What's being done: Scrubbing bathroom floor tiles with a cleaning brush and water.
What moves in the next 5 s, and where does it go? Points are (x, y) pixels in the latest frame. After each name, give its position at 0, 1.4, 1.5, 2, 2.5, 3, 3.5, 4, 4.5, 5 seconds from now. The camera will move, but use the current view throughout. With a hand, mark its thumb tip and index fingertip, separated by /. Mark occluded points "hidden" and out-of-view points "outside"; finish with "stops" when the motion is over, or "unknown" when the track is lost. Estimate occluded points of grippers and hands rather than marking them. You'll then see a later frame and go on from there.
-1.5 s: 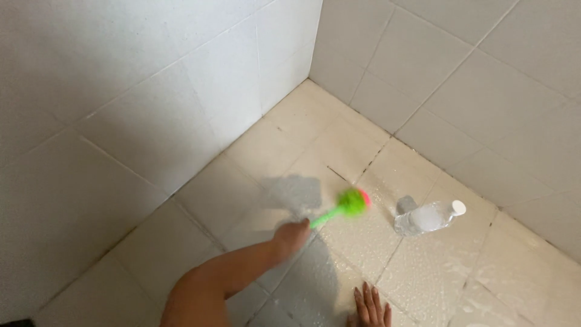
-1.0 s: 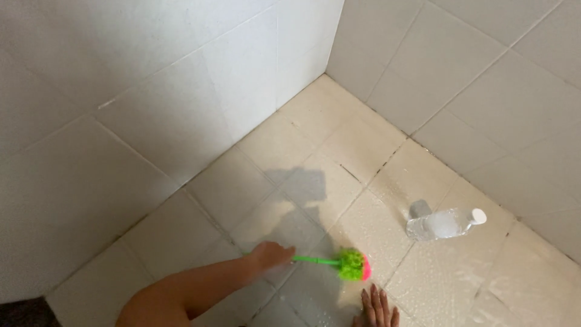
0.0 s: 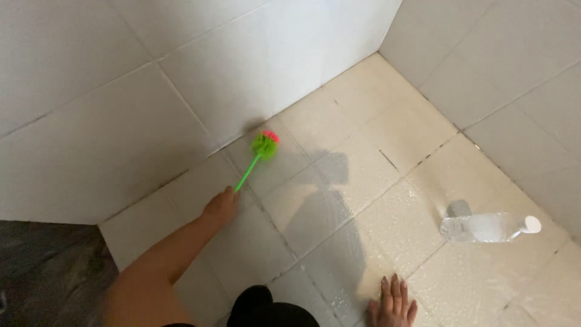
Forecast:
green toilet brush with pink tip: (259, 156) (299, 229) (271, 160) (271, 159) (273, 212) (223, 171) (281, 190) (299, 185) (243, 161) (257, 198)
left hand: (237, 195)/(230, 199) (252, 233)/(249, 225) (252, 202)/(244, 204) (246, 194)/(245, 202) (229, 230)/(219, 230) (201, 209)/(195, 217) (248, 216)/(240, 218) (266, 203)/(258, 205) (226, 199)/(222, 210) (227, 223)/(222, 225)
right hand: (372, 301)/(385, 279) (368, 292)/(382, 271) (351, 275)/(358, 247) (330, 261)/(337, 230) stops

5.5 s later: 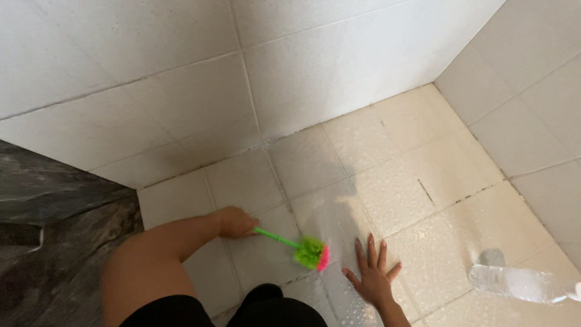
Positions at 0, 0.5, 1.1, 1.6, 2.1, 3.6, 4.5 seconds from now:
green toilet brush with pink tip: (297, 246) (329, 183) (335, 120) (346, 200) (353, 193) (308, 163) (273, 159)
left hand: (254, 235)/(247, 229) (287, 181)/(281, 178) (316, 139)/(309, 147) (305, 196)/(297, 189) (314, 184)/(306, 179) (268, 181)/(263, 179) (266, 169)/(268, 160)
right hand: (343, 271)/(358, 242) (351, 274)/(360, 244) (355, 275)/(366, 254) (346, 273)/(360, 255) (346, 273)/(359, 253) (352, 276)/(365, 254) (305, 193)/(309, 192)

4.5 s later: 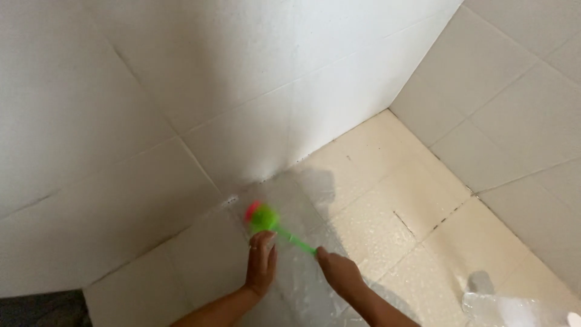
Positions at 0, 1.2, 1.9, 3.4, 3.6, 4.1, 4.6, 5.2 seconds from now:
green toilet brush with pink tip: (276, 228) (358, 160) (407, 179) (338, 192) (399, 173) (376, 154) (337, 222) (433, 222)
left hand: (274, 248)/(274, 236) (278, 222)/(269, 209) (278, 222)/(269, 210) (280, 225)/(279, 210) (281, 226)/(281, 211) (280, 228)/(280, 213) (275, 226)/(274, 212) (274, 222)/(274, 209)
right hand: (319, 260)/(322, 256) (367, 198)/(372, 207) (376, 228)/(385, 235) (380, 208)/(386, 218) (389, 210)/(392, 222) (366, 196)/(370, 209) (388, 247)/(396, 259) (406, 258)/(401, 272)

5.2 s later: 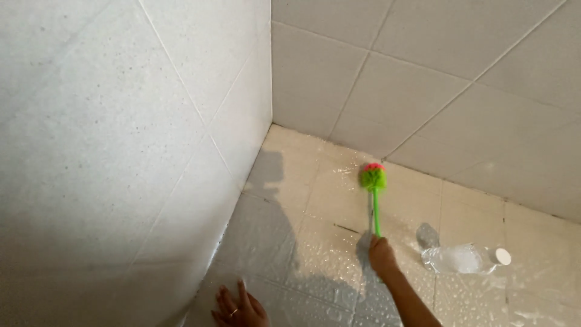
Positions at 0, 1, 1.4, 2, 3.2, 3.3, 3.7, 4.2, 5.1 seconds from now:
green toilet brush with pink tip: (375, 190) (340, 226) (367, 216) (297, 229) (298, 147) (286, 167) (321, 162) (315, 220) (296, 244)
right hand: (374, 235)/(376, 246) (369, 264)/(380, 265) (384, 263)/(390, 269) (337, 251)/(347, 255) (315, 185)/(325, 193) (307, 206)/(316, 211) (328, 213)/(338, 220) (354, 240)/(365, 244) (358, 222)/(367, 230)

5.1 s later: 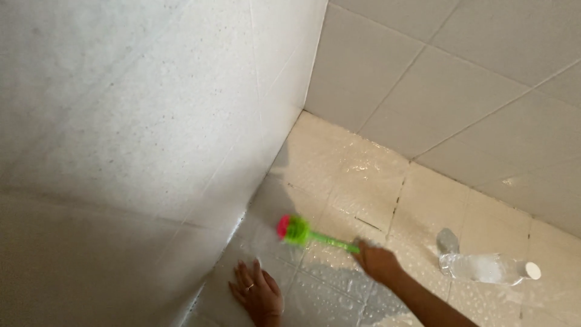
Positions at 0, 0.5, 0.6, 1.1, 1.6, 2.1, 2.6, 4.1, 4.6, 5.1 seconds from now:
green toilet brush with pink tip: (310, 235) (296, 197) (341, 150) (374, 182) (343, 247) (353, 281) (357, 280) (381, 259) (472, 229) (415, 222)
clear plastic bottle with white cap: (486, 269) (486, 269) (486, 269) (486, 269) (486, 269) (486, 269) (486, 269) (394, 218) (410, 225) (410, 225)
left hand: (264, 273)/(254, 260) (265, 272)/(254, 261) (265, 273)/(254, 262) (260, 272)/(251, 262) (262, 267)/(251, 256) (273, 279)/(256, 264) (473, 271)/(475, 236) (404, 202)/(396, 193) (425, 206)/(416, 190) (402, 308)/(410, 293)
right hand: (378, 223)/(385, 232) (334, 221)/(343, 210) (336, 203)/(348, 210) (375, 224)/(379, 236) (386, 285)/(395, 288) (395, 317)/(399, 310) (388, 304)/(386, 294) (449, 283)/(452, 281) (469, 272)/(469, 283) (451, 266)/(456, 272)

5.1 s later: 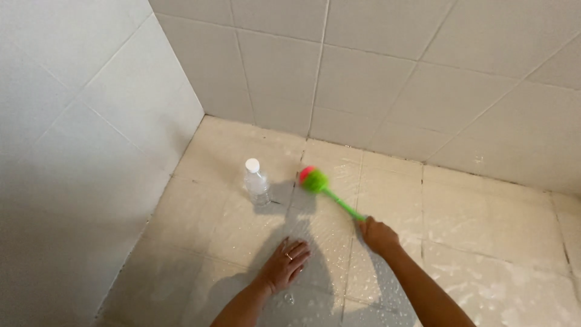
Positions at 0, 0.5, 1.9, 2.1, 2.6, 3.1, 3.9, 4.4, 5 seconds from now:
green toilet brush with pink tip: (325, 190) (309, 186) (380, 203) (381, 205) (437, 201) (401, 220) (440, 195) (307, 200) (413, 181)
right hand: (360, 222)/(371, 227) (336, 222)/(344, 228) (399, 261)/(408, 256) (411, 247)/(423, 260) (413, 261)/(423, 271) (423, 285)/(429, 278) (426, 254)/(437, 252) (341, 228)/(352, 234) (391, 225)/(402, 237)

